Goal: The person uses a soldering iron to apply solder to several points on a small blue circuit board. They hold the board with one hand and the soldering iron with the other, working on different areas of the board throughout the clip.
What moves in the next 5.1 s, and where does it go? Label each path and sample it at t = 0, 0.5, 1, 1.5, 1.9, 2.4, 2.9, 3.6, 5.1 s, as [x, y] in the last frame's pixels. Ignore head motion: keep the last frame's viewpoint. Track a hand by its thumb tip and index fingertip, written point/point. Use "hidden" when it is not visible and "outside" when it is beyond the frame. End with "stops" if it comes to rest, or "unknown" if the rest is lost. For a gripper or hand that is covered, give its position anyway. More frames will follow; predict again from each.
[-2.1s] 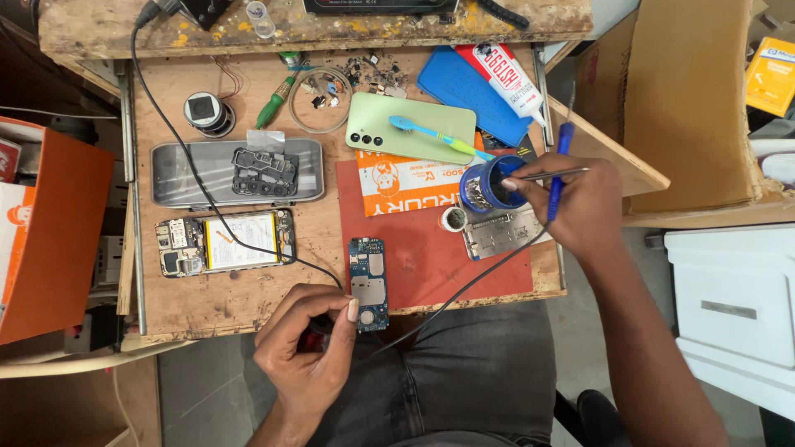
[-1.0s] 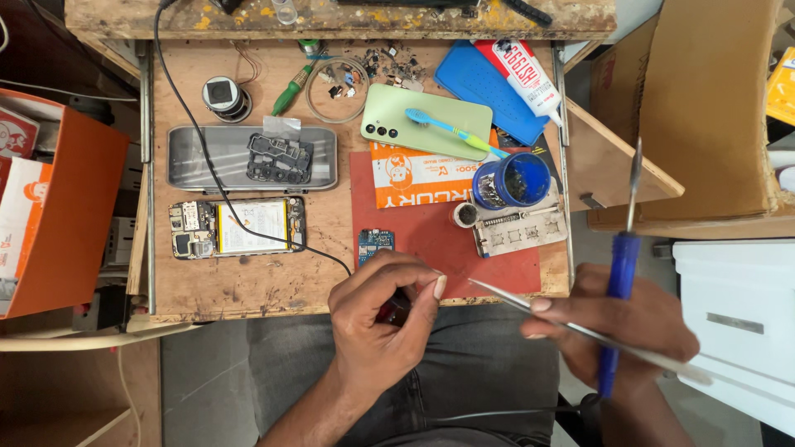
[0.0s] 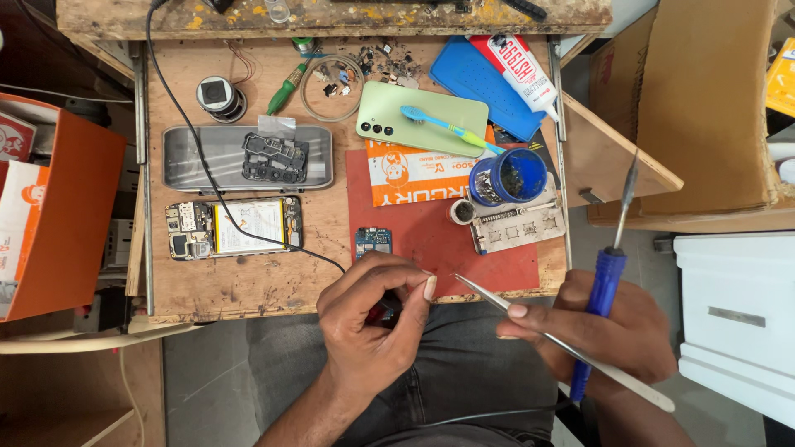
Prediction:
blue soldering iron: [606, 279] [601, 280] [599, 283] [610, 279] [529, 239] [517, 252] [461, 278] [459, 252] [459, 255]
metal tweezers: [563, 341] [557, 342] [554, 346] [564, 342] [487, 240] [452, 252] [431, 256] stops
left hand: [425, 279]/[423, 276] [428, 282]/[424, 278] [429, 282]/[425, 280] [426, 279]/[423, 276] [362, 271]/[360, 268] [359, 274]/[357, 269] [366, 261]/[362, 257] [369, 254]/[361, 253] [374, 247]/[367, 246]
right hand: [493, 320]/[515, 305] [495, 325]/[513, 307] [502, 329]/[512, 303] [514, 319]/[519, 300] [489, 270]/[513, 266] [469, 271]/[485, 256] [453, 292]/[457, 267] [445, 248]/[448, 237] [444, 248]/[447, 242]

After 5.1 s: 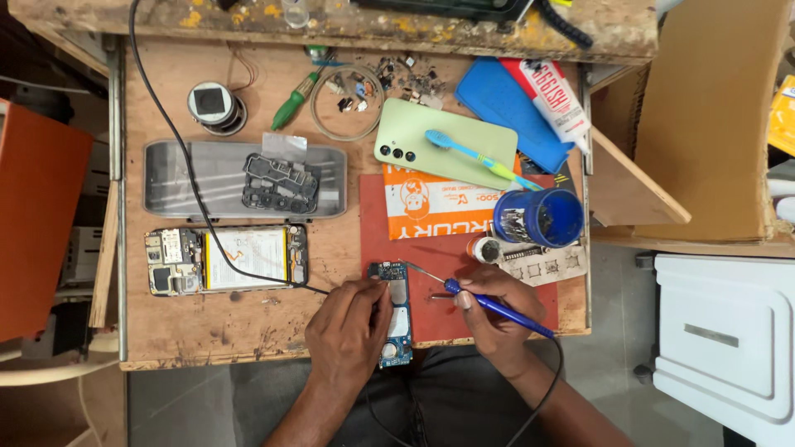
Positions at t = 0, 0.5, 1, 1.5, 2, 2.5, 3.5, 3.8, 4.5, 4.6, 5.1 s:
blue soldering iron: [482, 300] [481, 302] [483, 307] [478, 322] [507, 300] [498, 299] [485, 302] [478, 302] [472, 302] stops
right hand: [464, 291]/[469, 286] [462, 291]/[468, 287] [466, 294]/[473, 290] [455, 306]/[464, 300] [486, 285]/[493, 280] [477, 290]/[483, 284] [467, 294]/[474, 289] [457, 295]/[466, 288] [448, 293]/[457, 287] stops

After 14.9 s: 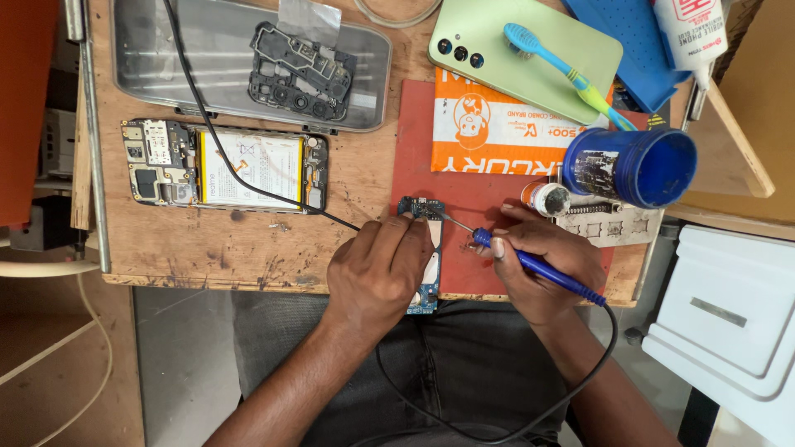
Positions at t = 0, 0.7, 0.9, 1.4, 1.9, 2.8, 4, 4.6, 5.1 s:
blue soldering iron: [518, 256] [522, 256] [521, 255] [520, 255] [526, 256] [520, 253] [519, 254] [524, 253] [535, 256]
right hand: [497, 231]/[502, 237] [503, 233]/[515, 237] [501, 235]/[511, 237] [499, 235]/[511, 238] [506, 235]/[513, 229] [494, 238]/[499, 231] [494, 238]/[501, 232] [500, 236]/[509, 231] [511, 240]/[521, 237]

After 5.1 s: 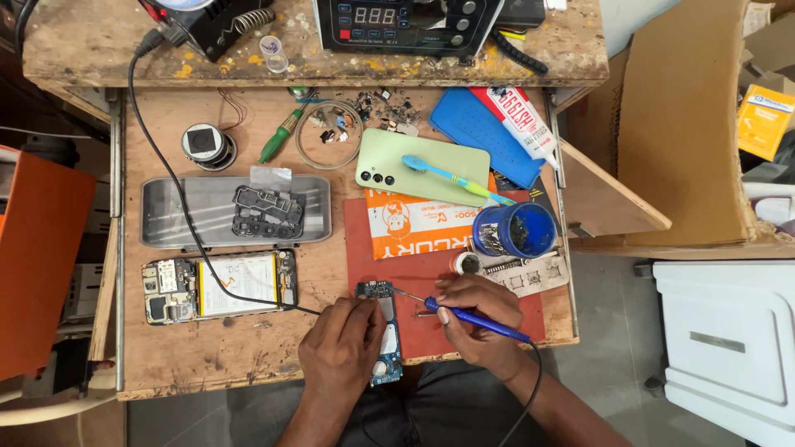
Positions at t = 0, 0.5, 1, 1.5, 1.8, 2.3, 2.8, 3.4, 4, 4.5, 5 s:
blue soldering iron: [460, 314] [459, 317] [460, 317] [459, 316] [459, 316] [459, 317] [452, 317] [454, 326] [452, 327] [448, 325] [446, 324]
right hand: [440, 305]/[445, 301] [439, 307]/[446, 305] [439, 308]/[446, 305] [439, 307]/[445, 305] [439, 307]/[446, 305] [439, 309]/[445, 306] [433, 313]/[438, 303] [428, 318]/[438, 302] [432, 315]/[438, 311] [427, 312]/[433, 310] [424, 313]/[431, 309]

